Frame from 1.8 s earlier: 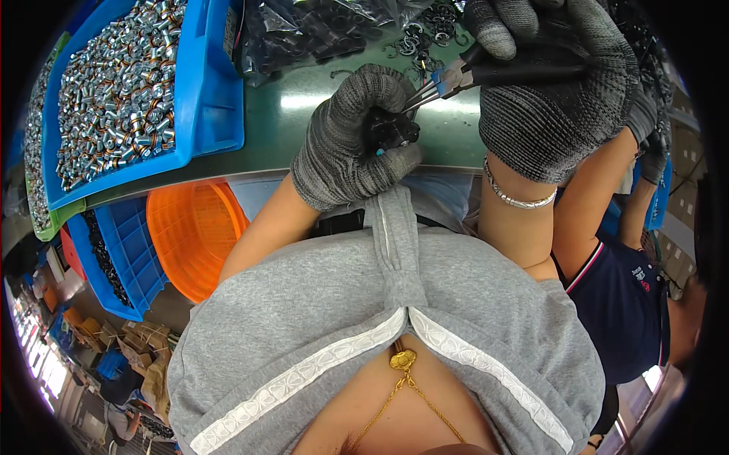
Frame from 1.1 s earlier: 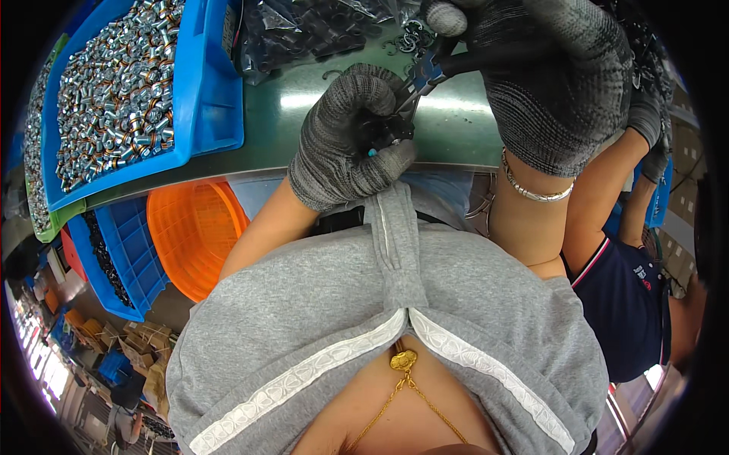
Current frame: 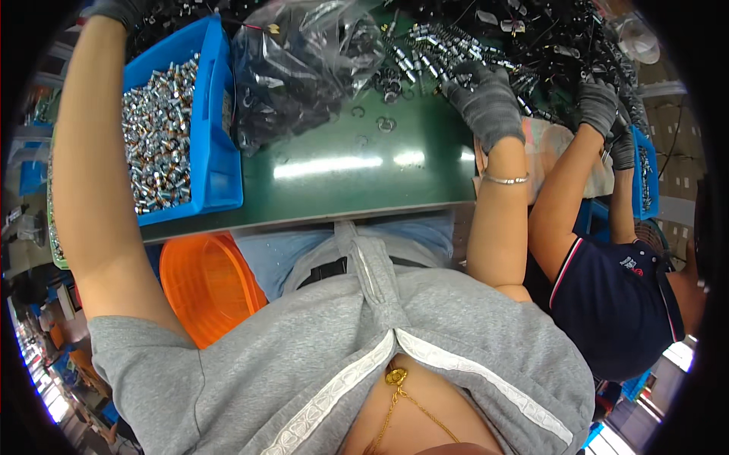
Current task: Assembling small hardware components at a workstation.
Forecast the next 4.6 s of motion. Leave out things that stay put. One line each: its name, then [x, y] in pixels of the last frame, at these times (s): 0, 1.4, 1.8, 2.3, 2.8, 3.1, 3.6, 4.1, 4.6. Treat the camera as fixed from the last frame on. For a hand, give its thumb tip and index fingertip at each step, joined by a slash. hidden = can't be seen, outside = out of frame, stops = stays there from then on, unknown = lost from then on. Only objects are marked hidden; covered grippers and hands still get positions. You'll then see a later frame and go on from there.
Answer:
black-handled pliers: hidden [300, 119] [309, 122] [320, 127] [332, 132] [313, 117] hidden hidden hidden
clear plastic bag of black parts: [302, 71] [306, 56] [301, 64] [287, 94] [319, 68] [317, 66] [310, 59] stops
blue bin of metal pins: [171, 131] [171, 131] [145, 150] [149, 156] [152, 147] stops
right hand: [449, 87]/[463, 71] [254, 127]/[240, 112] [271, 155]/[259, 136] [407, 114]/[410, 94] [271, 140]/[272, 117] [255, 131]/[246, 118] [308, 188]/[279, 163] [349, 145]/[331, 112] [347, 131]/[338, 104]

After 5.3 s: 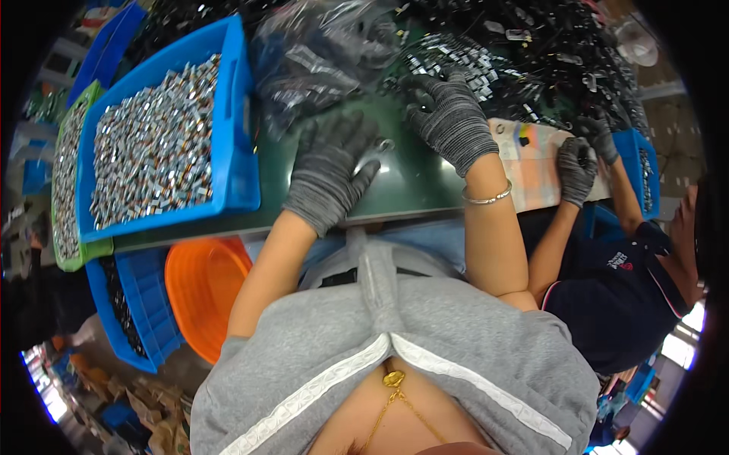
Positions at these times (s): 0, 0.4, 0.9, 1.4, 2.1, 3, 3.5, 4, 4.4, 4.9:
black wired switch housing: hidden hidden hidden hidden [404, 20] [336, 148] [350, 167] [318, 191] stops
silver pin with spring: hidden hidden hidden hidden hidden [439, 38] [354, 142] [315, 190] [323, 182] [329, 183]
left hand: [373, 163]/[363, 125] [393, 172]/[391, 127] [417, 223]/[441, 200] [409, 139]/[409, 95] [444, 35]/outside [372, 172]/[347, 123] [390, 197]/[378, 151] [342, 215]/[329, 159] [339, 211]/[321, 160] [343, 208]/[326, 158]
right hand: [414, 107]/[410, 80] [493, 37]/[496, 24] [518, 8]/[520, 2] outside [460, 44]/outside [449, 75]/[439, 63] [360, 180]/[358, 133] [413, 100]/[441, 46] [400, 104]/[426, 53] [406, 95]/[433, 47]

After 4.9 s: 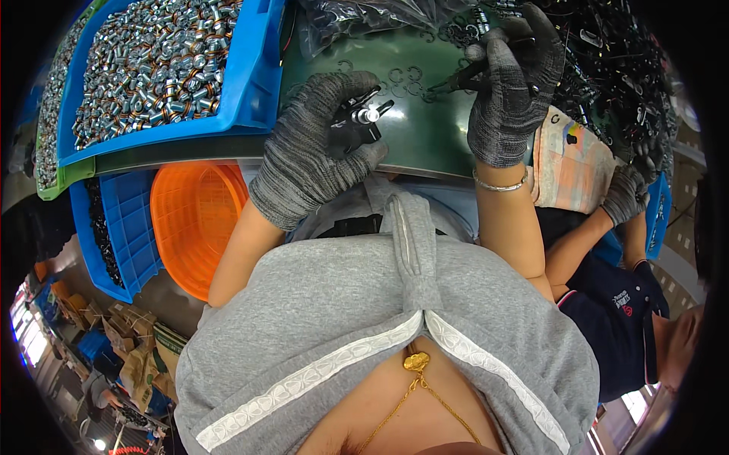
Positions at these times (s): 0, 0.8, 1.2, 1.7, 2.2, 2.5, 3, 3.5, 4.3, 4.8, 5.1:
black-handled pliers: [469, 77] [480, 75] [496, 79] [505, 113] [460, 105] hidden hidden hidden hidden hidden hidden
black wired switch housing: [355, 125] [414, 131] [437, 125] [437, 129] [430, 126] [434, 129] [425, 132] [430, 129] stops
clear plastic bag of black parts: [376, 16] [376, 16] [376, 16] [376, 16] [376, 16] [376, 16] [371, 2] outside [382, 12] stops
silver pin with spring: [367, 116] [431, 119] [458, 120] [460, 123] [450, 121] [444, 121] [435, 124] [433, 125] [431, 121] [437, 119] hidden
small black plastic cap: hidden hidden hidden hidden hidden hidden hidden hidden [494, 21] [489, 65] [447, 116]
left hand: [376, 149]/[369, 86] [434, 162]/[441, 91] [454, 159]/[452, 98] [457, 157]/[451, 104] [451, 155]/[443, 104] [452, 156]/[449, 102] [443, 160]/[443, 107] [448, 158]/[448, 103] [450, 158]/[445, 101] [449, 154]/[445, 96] [452, 154]/[446, 95]
right hand: [496, 44]/[535, 10] [491, 63]/[519, 12] [569, 66]/[557, 12] [663, 150]/[629, 71] [600, 149]/[561, 85] [646, 90]/[624, 25] outside outside [494, 32]/[498, 11] [509, 80]/[521, 37] [452, 131]/[453, 103]

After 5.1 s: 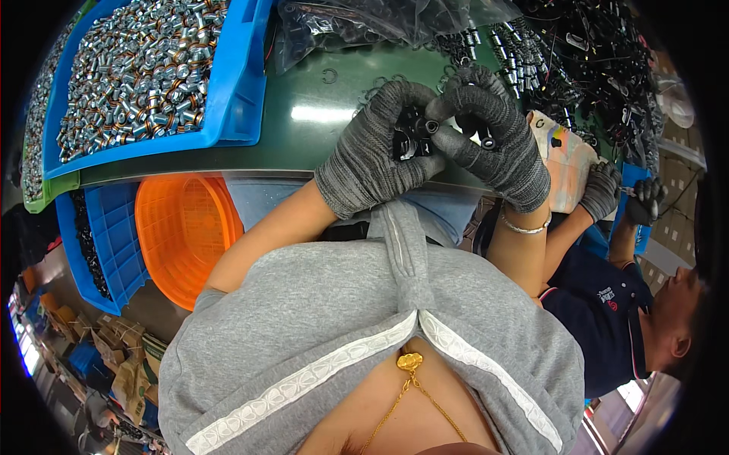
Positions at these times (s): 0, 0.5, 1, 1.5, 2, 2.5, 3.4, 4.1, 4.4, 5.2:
black-handled pliers: hidden hidden hidden [512, 142] [486, 136] [478, 129] [480, 120] [471, 114] [562, 109] hidden
black wired switch housing: [412, 135] [412, 137] [411, 137] [412, 140] [409, 144] [399, 162] [400, 151] [399, 153] [396, 169] hidden
small black plastic cap: [432, 126] [427, 128] [426, 131] [425, 135] [422, 138] hidden hidden hidden hidden hidden
left hand: [436, 163]/[431, 104] [434, 165]/[428, 104] [439, 169]/[431, 108] [432, 169]/[430, 110] [428, 173]/[430, 112] [432, 178]/[417, 145] [421, 176]/[416, 130] [426, 174]/[413, 137] [425, 200]/[430, 155] unknown
right hand: [437, 141]/[438, 113] [423, 148]/[443, 116] [421, 137]/[446, 107] [645, 194]/[669, 165] [588, 193]/[632, 98] [573, 124]/[605, 27] [601, 117]/[614, 51] [541, 121]/outside [639, 112]/[636, 66] unknown

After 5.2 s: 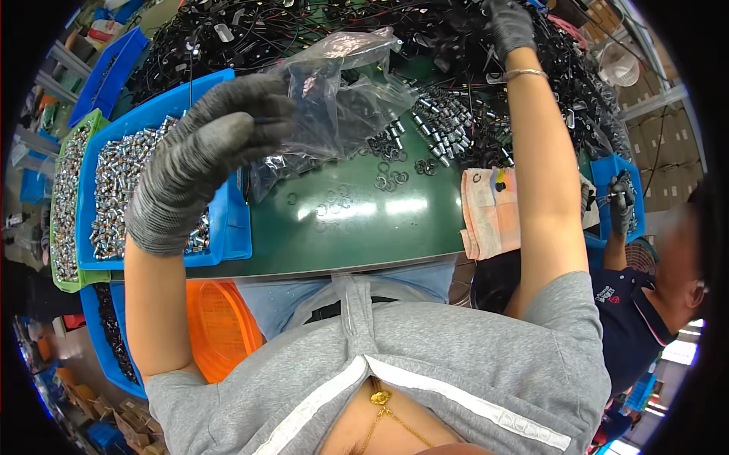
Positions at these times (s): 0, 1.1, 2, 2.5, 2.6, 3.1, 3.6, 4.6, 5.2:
black wired switch housing: hidden [347, 195] [302, 223] [283, 248] [285, 247] [144, 288] [338, 210] [349, 222] [356, 226]
black wired switch housing: hidden hidden hidden [389, 123] [390, 123] [406, 130] stops
silver pin with spring: hidden hidden hidden hidden hidden hidden hidden [399, 220] [380, 230]
left hand: [232, 117]/[271, 85] [329, 126]/[345, 121] [278, 128]/[328, 114] [258, 204]/[299, 192] [259, 211]/[301, 196] [152, 306]/[108, 216] [360, 243]/[323, 169] [368, 227]/[353, 199] [364, 225]/[358, 201]
right hand: outside [423, 197]/[435, 166] [323, 180]/[334, 144] [395, 130]/[418, 103] [403, 128]/[425, 99] [442, 133]/[453, 110] [447, 149]/[461, 132] [426, 232]/[427, 210] [404, 229]/[390, 201]

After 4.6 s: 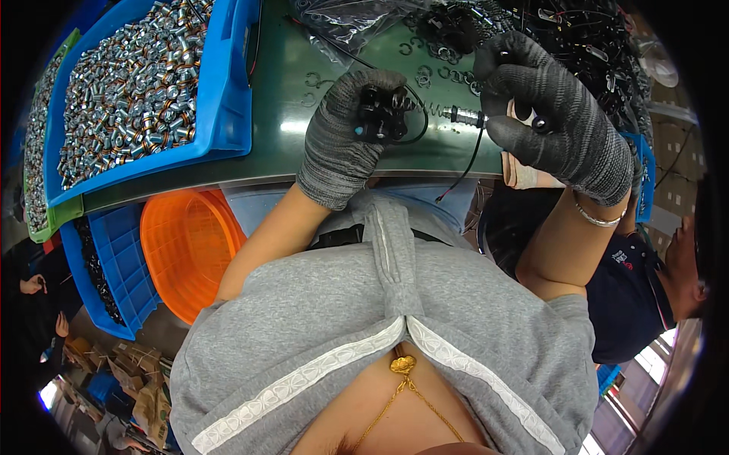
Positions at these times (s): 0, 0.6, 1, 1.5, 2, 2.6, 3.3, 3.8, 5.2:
black-handled pliers: hidden hidden hidden [423, 104] [415, 114] [419, 98] [404, 88] [423, 106] [486, 54]
black wired switch housing: [382, 115] [390, 121] [376, 128] [269, 170] [274, 150] [277, 151] [283, 146] [301, 129] [385, 123]
silver pin with spring: [461, 115] [438, 122] [349, 137] [249, 166] [265, 128] [267, 134] [283, 123] [301, 99] hidden
left hand: [403, 125]/[392, 86] [398, 122]/[398, 89] [406, 126]/[383, 91] [307, 131]/[234, 107] [316, 131]/[261, 109] [319, 127]/[253, 106] [314, 126]/[270, 104] [346, 120]/[287, 81] [406, 126]/[387, 96]
right hand: [497, 135]/[496, 110] [469, 126]/[457, 87] [397, 123]/[405, 97] [449, 71]/[467, 6] [442, 73]/[461, 24] [432, 59]/[457, 8] [436, 96]/[377, 19] [445, 84]/[445, 28] [563, 30]/outside

